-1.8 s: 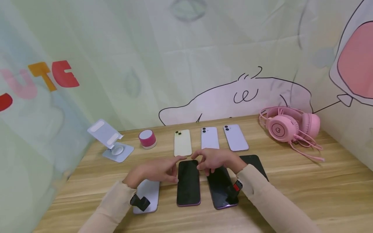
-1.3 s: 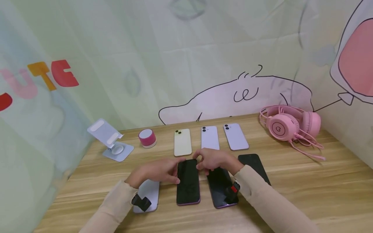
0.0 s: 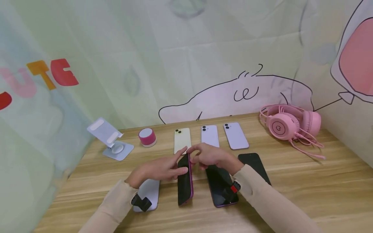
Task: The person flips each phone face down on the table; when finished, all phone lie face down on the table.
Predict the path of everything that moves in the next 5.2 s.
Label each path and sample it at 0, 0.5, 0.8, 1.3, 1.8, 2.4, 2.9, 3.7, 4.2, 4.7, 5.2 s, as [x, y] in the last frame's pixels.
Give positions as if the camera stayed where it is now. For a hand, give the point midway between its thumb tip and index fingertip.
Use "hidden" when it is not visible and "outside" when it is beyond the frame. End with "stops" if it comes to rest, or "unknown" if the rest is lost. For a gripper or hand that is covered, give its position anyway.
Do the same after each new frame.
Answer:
pink dual-camera phone: [185, 180] [182, 179] [180, 179] [176, 181] [172, 182] [180, 183] stops
left hand: [181, 158] [180, 156] [181, 158] [175, 161] [169, 165] [171, 169] [173, 169] [176, 169] [185, 170] [197, 168] [205, 165]
right hand: [182, 156] [180, 156] [177, 162] [179, 164] [178, 165] [181, 164] [182, 163] [190, 162] [201, 160] [209, 158] [214, 157]

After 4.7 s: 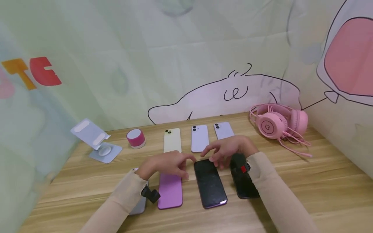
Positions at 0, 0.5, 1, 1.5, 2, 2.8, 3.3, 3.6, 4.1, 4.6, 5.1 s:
pink phone: [210, 183] [210, 181] [210, 176] [210, 175] [208, 173] [204, 172] [205, 171] [204, 172] [202, 172] [201, 172] [203, 176]
left hand: [186, 169] [195, 166] [195, 165] [195, 166] [196, 166] [196, 164] [197, 161] [197, 162] [196, 161] [194, 160] [193, 162]
right hand: [199, 158] [203, 158] [204, 154] [204, 154] [201, 150] [199, 147] [197, 144] [196, 145] [196, 147] [195, 149] [194, 153]

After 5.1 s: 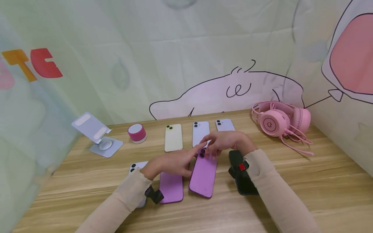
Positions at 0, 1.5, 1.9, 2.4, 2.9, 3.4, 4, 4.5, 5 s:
pink phone: [204, 173] [217, 177] [211, 175] stops
left hand: [194, 158] [195, 170] [194, 167] [203, 165] [225, 165] [227, 166] [227, 167] [227, 166] [231, 160]
right hand: [195, 149] [210, 154] [208, 152] [215, 149] [235, 147] [239, 149] [238, 149] [234, 147] [231, 141]

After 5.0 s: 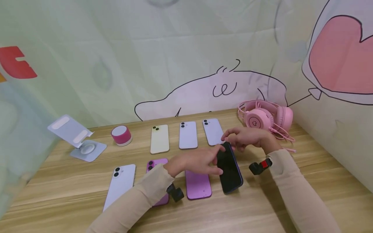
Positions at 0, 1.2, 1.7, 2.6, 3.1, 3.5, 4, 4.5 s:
blue phone: [230, 168] [225, 168] [223, 169] [217, 168] [218, 168] [221, 169] [231, 170] [230, 170]
left hand: [216, 160] [218, 163] [215, 163] [207, 162] [207, 163] [209, 164] [214, 167] [214, 165]
right hand: [217, 141] [213, 142] [209, 149] [208, 152] [210, 152] [210, 152] [211, 153] [217, 152]

